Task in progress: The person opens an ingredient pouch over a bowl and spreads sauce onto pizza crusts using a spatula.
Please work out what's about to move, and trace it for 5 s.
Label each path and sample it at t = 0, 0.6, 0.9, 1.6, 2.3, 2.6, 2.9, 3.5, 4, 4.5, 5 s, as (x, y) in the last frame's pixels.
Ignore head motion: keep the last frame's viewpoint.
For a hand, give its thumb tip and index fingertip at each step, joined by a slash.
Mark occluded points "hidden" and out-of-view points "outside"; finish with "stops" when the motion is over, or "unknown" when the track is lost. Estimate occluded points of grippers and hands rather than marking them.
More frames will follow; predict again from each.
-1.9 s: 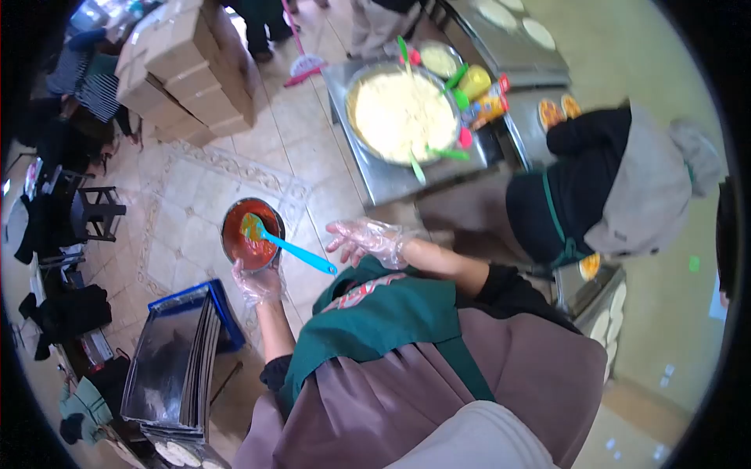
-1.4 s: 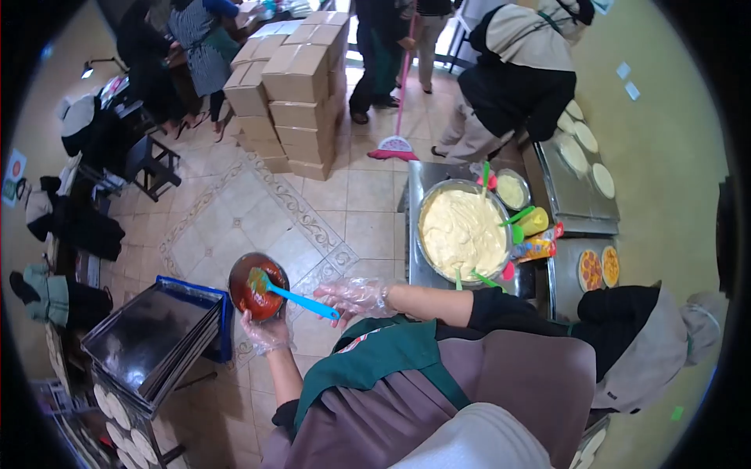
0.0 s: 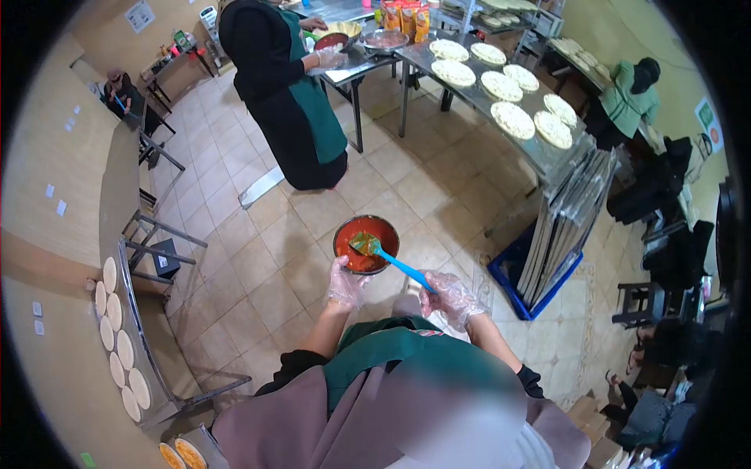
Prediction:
red and black sauce bowl: (366, 245) (376, 148) (364, 124) (354, 88) (343, 96) (355, 88) (367, 70) (352, 62) stops
blue spatula: (393, 260) (403, 160) (387, 127) (375, 91) (363, 98) (375, 97) (383, 77) (366, 56) (365, 60) stops
left hand: (346, 257)/(354, 248) (364, 154)/(370, 151) (351, 126)/(356, 127) (343, 86)/(347, 89) (338, 94)/(337, 100) (349, 86)/(351, 91) (358, 69)/(360, 72) (349, 62)/(347, 64) (351, 57)/(345, 63) (338, 55)/(339, 68) (326, 64)/(324, 77)
right hand: (428, 275)/(416, 282) (435, 132)/(425, 145) (408, 97)/(409, 112) (392, 54)/(390, 70) (381, 57)/(379, 70) (394, 65)/(392, 74) (397, 56)/(396, 60) (380, 40)/(377, 39) (378, 37)/(376, 37) outside (415, 5)/(419, 5)

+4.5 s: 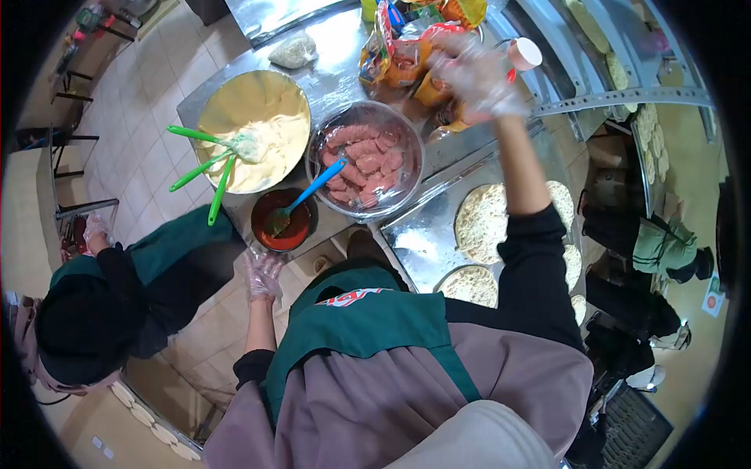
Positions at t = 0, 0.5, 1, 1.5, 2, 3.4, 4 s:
orange and yellow sauce pouch: (465, 16) (457, 9) outside outside (298, 244) (322, 253) (308, 277)
left hand: (245, 254)/(255, 251) (230, 277)/(236, 278) (186, 289)/(190, 286) (179, 189)/(156, 144) (259, 249)/(275, 215) (310, 318)/(318, 310) (306, 315)/(315, 301)
right hand: (433, 62)/(435, 41) (467, 2)/(476, 2) outside unknown

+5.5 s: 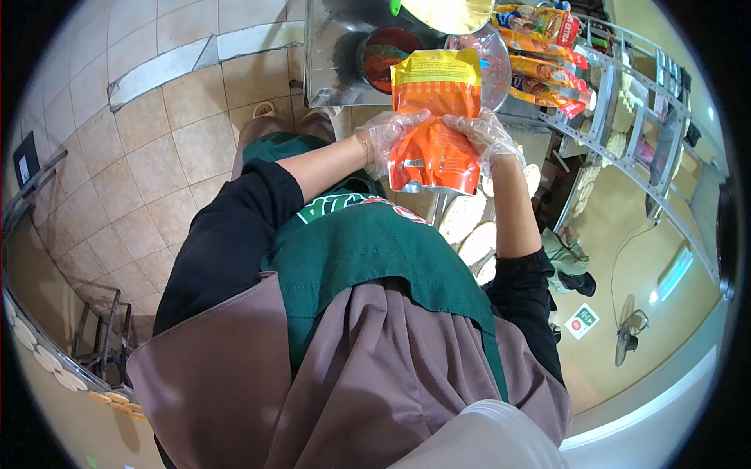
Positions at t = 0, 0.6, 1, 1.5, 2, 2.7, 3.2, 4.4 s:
orange and yellow sauce pouch: (435, 121) (437, 124) (436, 128) (434, 129) (432, 141) (438, 137) (438, 133) (438, 126)
left hand: (427, 112)/(439, 119) (426, 106)/(434, 110) (424, 106)/(437, 113) (421, 99)/(433, 104) (423, 102)/(439, 107) (419, 95)/(432, 101) (418, 96)/(438, 106) (428, 158)/(436, 164)
right hand: (447, 116)/(446, 105) (444, 105)/(441, 94) (442, 106)/(452, 99) (439, 102)/(437, 94) (441, 96)/(439, 85) (442, 97)/(440, 85) (448, 94)/(448, 79) (456, 149)/(465, 152)

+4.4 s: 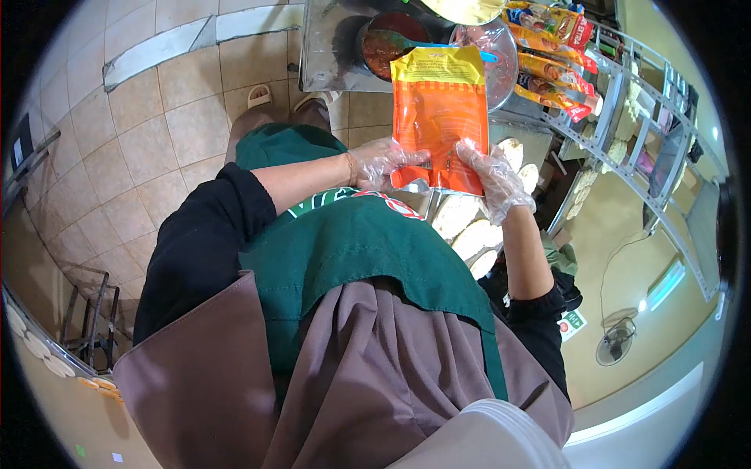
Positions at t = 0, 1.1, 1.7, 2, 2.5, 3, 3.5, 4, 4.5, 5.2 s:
orange and yellow sauce pouch: (440, 118) (445, 123) (443, 114) (442, 115) (442, 111) (439, 117) (439, 131) (437, 131) (436, 135) (431, 138)
left hand: (426, 152)/(434, 158) (424, 178)/(437, 170) (427, 138)/(435, 152) (426, 131)/(437, 137) (419, 117)/(433, 132) (419, 102)/(427, 111) (424, 100)/(433, 101) (422, 99)/(432, 104) (423, 103)/(431, 107) (415, 85)/(431, 96)
right hand: (458, 145)/(466, 148) (455, 164)/(458, 156) (456, 149)/(461, 163) (458, 146)/(459, 155) (460, 148)/(459, 152) (453, 154)/(452, 144) (445, 161)/(450, 148) (445, 119)/(448, 115) (448, 109)/(450, 92) (439, 112)/(442, 98)

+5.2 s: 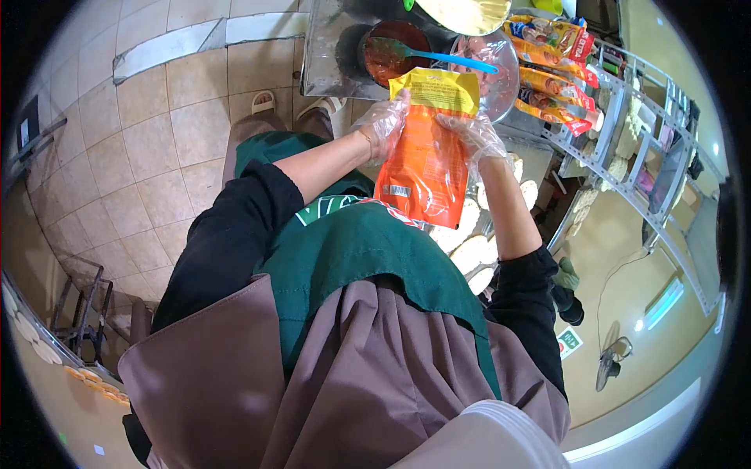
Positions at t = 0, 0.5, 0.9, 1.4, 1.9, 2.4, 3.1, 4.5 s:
orange and yellow sauce pouch: (427, 145) (428, 148) (427, 145) (424, 144) (428, 147) (428, 148) (431, 144) (588, 147)
left hand: (413, 92)/(429, 104) (418, 96)/(423, 97) (424, 94)/(427, 92) (411, 89)/(416, 98) (408, 89)/(412, 107) (407, 86)/(410, 105) (423, 102)/(431, 111) (543, 117)/(562, 94)
right hand: (436, 118)/(440, 105) (449, 99)/(468, 68) (455, 104)/(458, 71) (421, 90)/(431, 87) (420, 89)/(420, 78) (413, 85)/(418, 83) (429, 88)/(436, 87) (571, 154)/(569, 149)

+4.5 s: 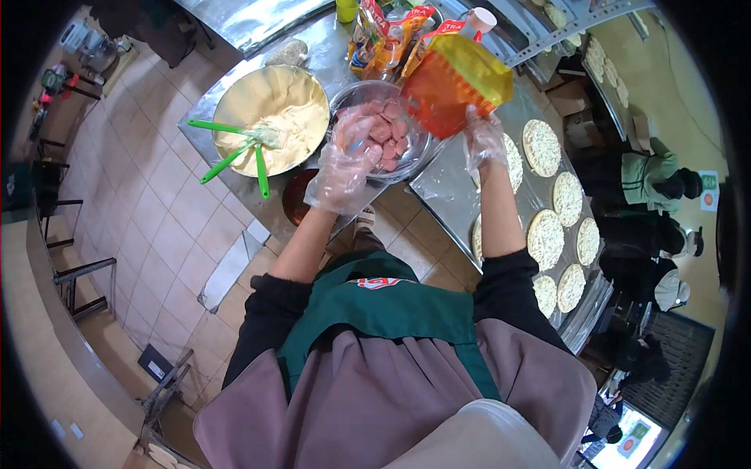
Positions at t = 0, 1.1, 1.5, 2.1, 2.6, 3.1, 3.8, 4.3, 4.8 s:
red and black sauce bowl: (307, 197) (307, 197) (307, 197) (311, 200) (322, 202) (325, 203) (261, 322) (230, 468) outside
blue spatula: (337, 166) (337, 166) (337, 166) (339, 182) (355, 196) (355, 194) (275, 291) (219, 446) outside
orange and yellow sauce pouch: (455, 86) (409, 57) (402, 61) (402, 61) (402, 61) (402, 61) hidden hidden hidden
left hand: (376, 151)/(362, 116) (314, 265)/(315, 249) (284, 243)/(283, 233) (284, 198)/(289, 194) (288, 205)/(294, 205) (305, 216)/(306, 208) (267, 348)/(267, 339) outside outside
right hand: (465, 105)/(463, 100) (419, 86)/(424, 84) (364, 156)/(356, 141) (349, 176)/(346, 172) (367, 200)/(367, 195) (369, 195)/(368, 189) (269, 312)/(271, 306) (213, 464)/(212, 465) outside

